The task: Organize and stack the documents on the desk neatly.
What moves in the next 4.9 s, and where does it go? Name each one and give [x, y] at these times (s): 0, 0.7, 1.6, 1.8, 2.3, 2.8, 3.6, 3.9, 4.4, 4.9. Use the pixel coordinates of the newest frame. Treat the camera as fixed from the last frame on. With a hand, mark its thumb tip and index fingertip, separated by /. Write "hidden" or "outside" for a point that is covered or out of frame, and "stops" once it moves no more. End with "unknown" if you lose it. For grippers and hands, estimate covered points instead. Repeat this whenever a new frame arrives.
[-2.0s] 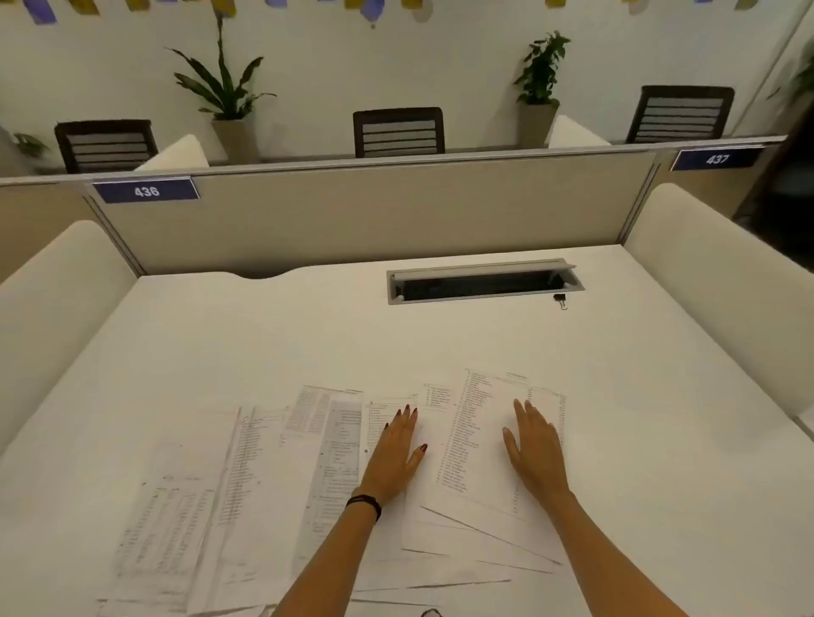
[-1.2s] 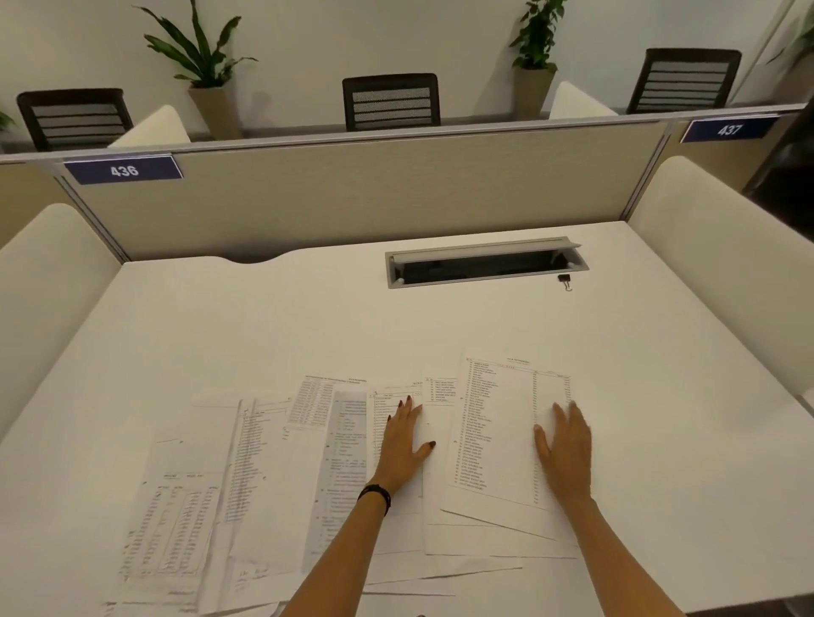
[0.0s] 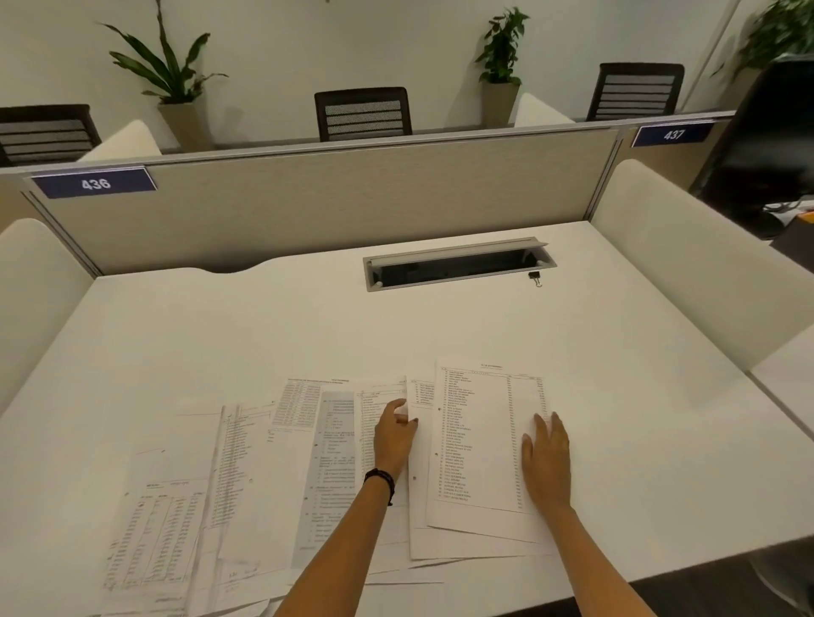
stack of printed list pages: [487, 453] [477, 459] [500, 340] [496, 329] [487, 352] [483, 361] [467, 453] [461, 453] [433, 455] [425, 450]
white printed data sheet: [371, 445] [371, 445] [371, 445] [371, 445] [371, 445] [371, 445] [383, 474] [380, 473] [368, 477] hidden
left hand: [416, 420]/[406, 402] [427, 418]/[419, 403] [428, 327]/[429, 322] [424, 313]/[422, 309] [430, 321]/[431, 315] [414, 353]/[420, 351] [378, 412]/[370, 401] [374, 417]/[359, 406] [375, 415]/[362, 406] [377, 410]/[375, 411]
right hand: [528, 438]/[539, 418] [524, 441]/[535, 417] [556, 347]/[555, 339] [551, 338]/[551, 331] [533, 341]/[534, 334] [527, 357]/[526, 351] [507, 421]/[519, 401] [497, 427]/[517, 403] [469, 428]/[487, 403] [462, 425]/[475, 399]

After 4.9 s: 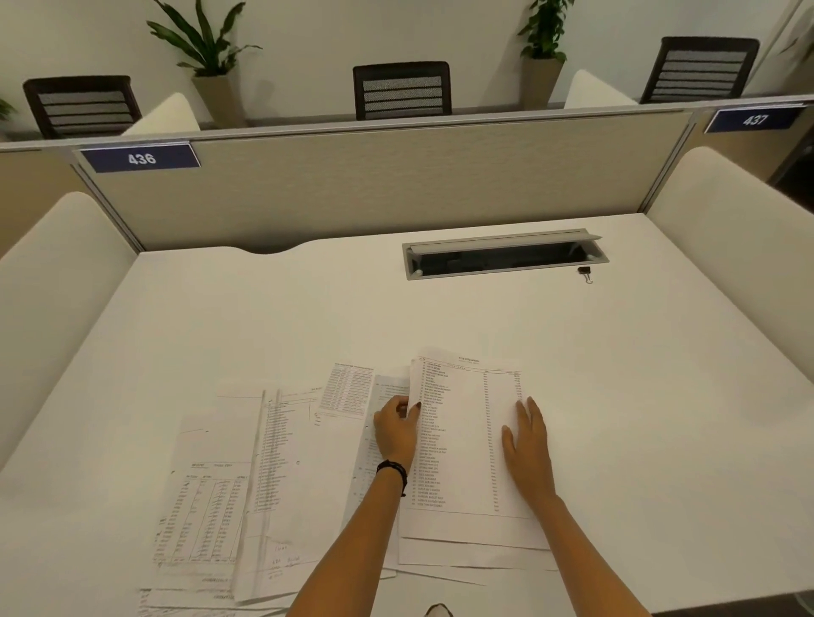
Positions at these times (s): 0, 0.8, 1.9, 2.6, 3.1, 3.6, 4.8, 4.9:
stack of printed list pages: [468, 450] [459, 448] [447, 442] [458, 399] [465, 321] [457, 340] [457, 357] [451, 357]
gray shaded printed sheet: [366, 461] [382, 445] hidden hidden hidden hidden hidden hidden
left hand: [420, 405]/[418, 406] [406, 402]/[401, 396] [398, 400]/[395, 393] [420, 370]/[416, 352] [399, 314]/[389, 298] [404, 326]/[394, 307] [411, 338]/[410, 332] [409, 345]/[406, 337]
right hand: [508, 427]/[522, 400] [499, 430]/[509, 401] [487, 427]/[495, 403] [506, 394]/[520, 381] [519, 322]/[521, 315] [497, 342]/[495, 339] [498, 352]/[503, 344] [494, 360]/[496, 351]

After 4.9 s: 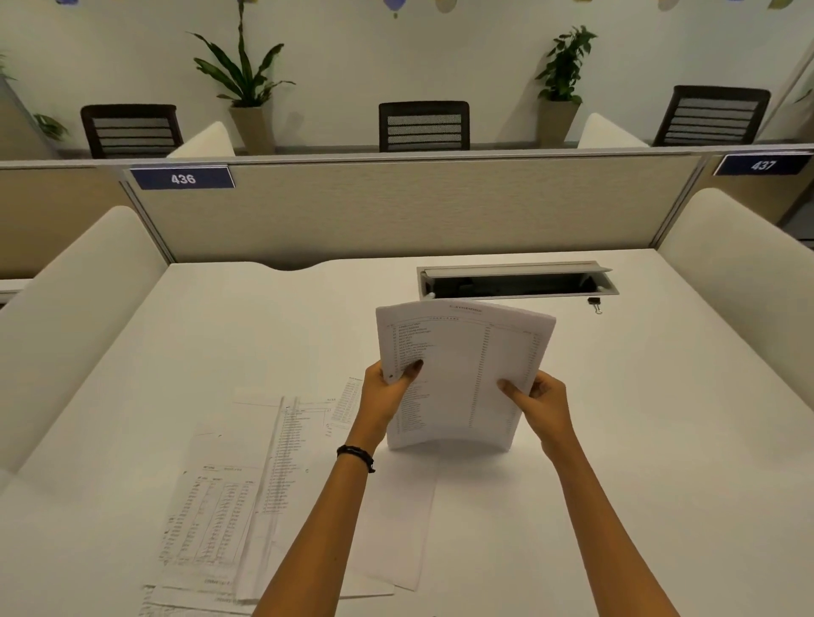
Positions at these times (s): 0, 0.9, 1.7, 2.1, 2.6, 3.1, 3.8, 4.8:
stack of printed list pages: [459, 374] [478, 460] [469, 457] [450, 456] [435, 456] [434, 458] [428, 462] [417, 472]
sheet with numeric table: [209, 509] [209, 509] [234, 490] [247, 485] [252, 480] [258, 484] [264, 488] [278, 489]
printed list sheet: [290, 491] [284, 486] [308, 476] [321, 465] [328, 455] [331, 449] [348, 420] hidden
sheet with small table: [392, 491] [369, 477] [383, 447] [382, 408] [381, 397] hidden hidden hidden
left hand: [419, 360]/[417, 352] [375, 435]/[356, 405] [391, 417]/[354, 390] [392, 421]/[371, 389] [373, 414]/[369, 393] [378, 419]/[368, 404] [362, 431]/[348, 415] [372, 425]/[358, 406]
right hand: [500, 379]/[503, 370] [520, 440]/[536, 420] [507, 444]/[519, 421] [481, 440]/[493, 420] [473, 441]/[484, 421] [469, 447]/[484, 426] [470, 448]/[482, 426] [452, 451]/[467, 426]

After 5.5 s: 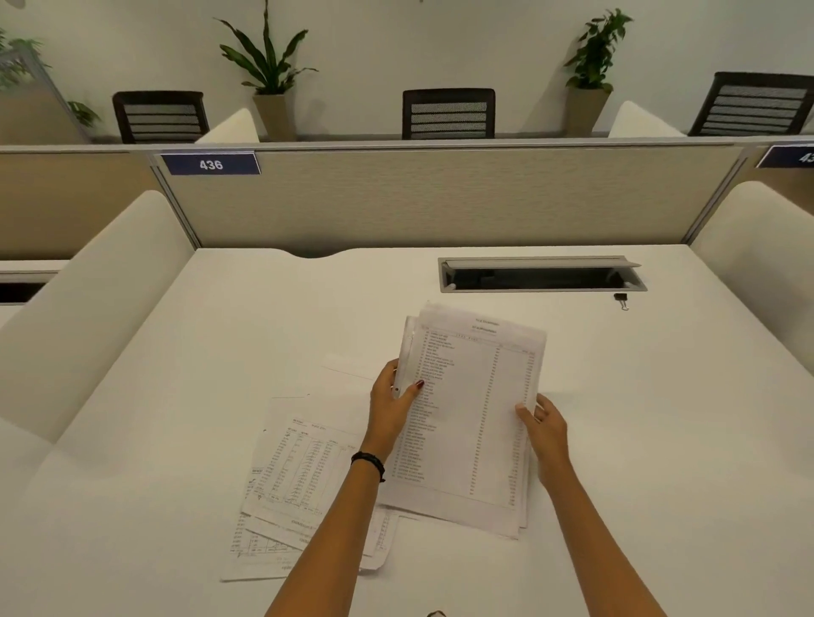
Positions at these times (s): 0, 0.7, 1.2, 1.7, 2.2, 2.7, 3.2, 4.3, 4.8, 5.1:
stack of printed list pages: [468, 417] [484, 355] [488, 359] [484, 364] [482, 367] [484, 401] [490, 450] [488, 443] [480, 458] [463, 452]
sheet with numeric table: [303, 471] [303, 471] [303, 471] [303, 471] [303, 471] [303, 471] [297, 483] [288, 492] [310, 470] [310, 470]
left hand: [423, 376]/[413, 360] [442, 326]/[432, 310] [447, 334]/[440, 322] [443, 345]/[439, 336] [439, 365]/[436, 355] [439, 384]/[436, 373] [334, 424]/[295, 411] [329, 399]/[320, 391] [385, 412]/[381, 401] [406, 407]/[404, 402]
right hand: [520, 404]/[527, 392] [529, 342]/[532, 335] [528, 349]/[531, 345] [520, 363]/[523, 357] [513, 379]/[515, 371] [521, 384]/[525, 369] [525, 429]/[534, 417] [523, 431]/[526, 423] [511, 438]/[521, 422] [500, 437]/[527, 412]

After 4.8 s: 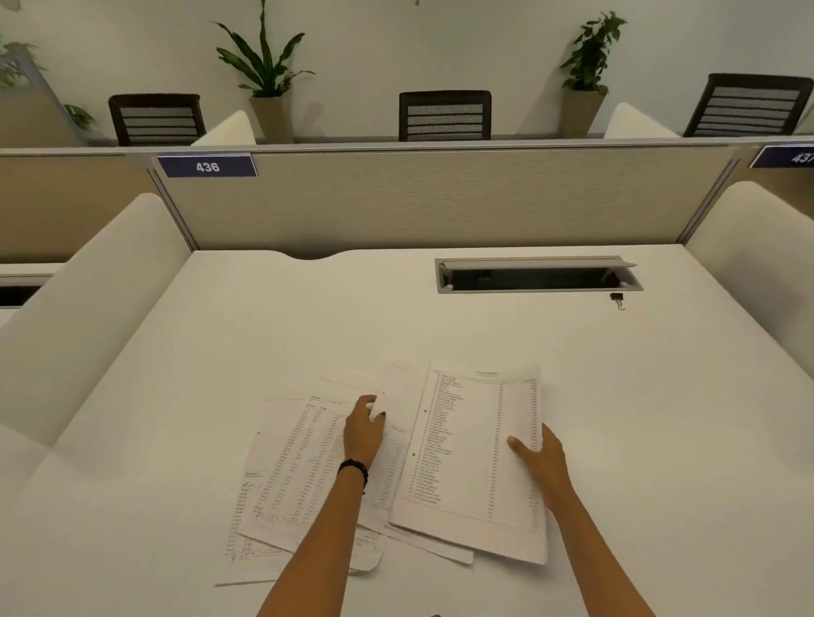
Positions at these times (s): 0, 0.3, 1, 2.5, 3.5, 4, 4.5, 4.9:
stack of printed list pages: [477, 458] [460, 452] [480, 385] [483, 375] [455, 456] [450, 456] [438, 453] [434, 454]
sheet with numeric table: [303, 471] [303, 471] [303, 471] [303, 471] [302, 479] [319, 474] [343, 460] [343, 459]
left hand: [383, 413]/[379, 402] [403, 408]/[401, 403] [434, 365]/[431, 351] [438, 354]/[435, 348] [344, 433]/[341, 419] [346, 428]/[309, 412] [383, 413]/[361, 400] [347, 419]/[335, 406]
right hand: [508, 438]/[518, 422] [497, 437]/[524, 412] [522, 395]/[533, 378] [522, 383]/[522, 379] [498, 439]/[504, 423] [497, 438]/[501, 418] [483, 442]/[500, 413] [481, 441]/[500, 413]

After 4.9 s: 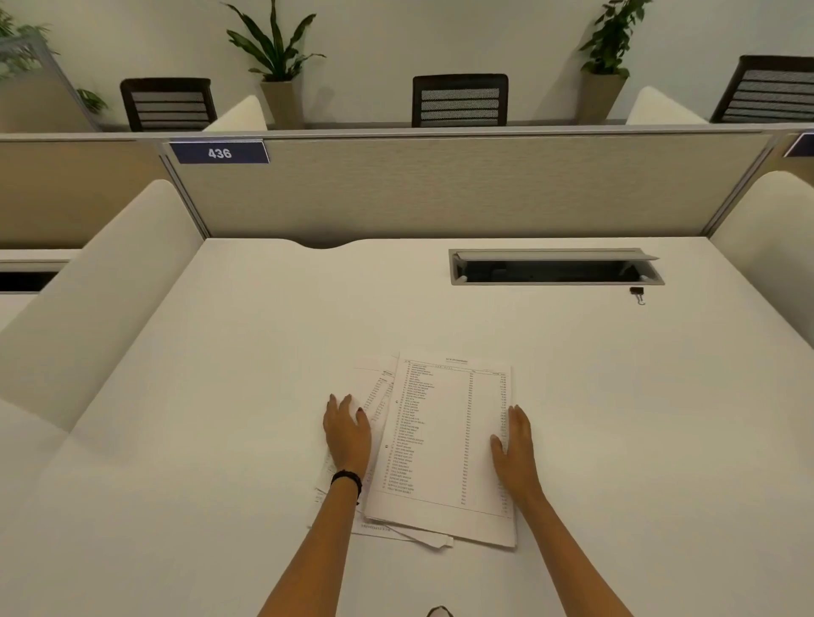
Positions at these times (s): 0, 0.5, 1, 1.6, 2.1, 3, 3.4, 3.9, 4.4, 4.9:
stack of printed list pages: [446, 448] [436, 448] [441, 448] [451, 381] [459, 334] [462, 341] [463, 344] [467, 347] [471, 338] [459, 349]
left hand: [359, 411]/[347, 398] [382, 401]/[376, 389] [400, 397]/[396, 392] [408, 346]/[399, 334] [405, 294]/[387, 278] [399, 260]/[396, 256] [422, 308]/[423, 303] [433, 347]/[428, 332] [433, 340]/[426, 326] [393, 280]/[399, 278]
right hand: [495, 436]/[514, 408] [476, 429]/[495, 401] [484, 426]/[504, 402] [493, 387]/[499, 374] [502, 326]/[517, 306] [494, 335]/[502, 314] [499, 321]/[500, 326] [492, 340]/[504, 316] [496, 333]/[510, 314] [490, 340]/[498, 316]

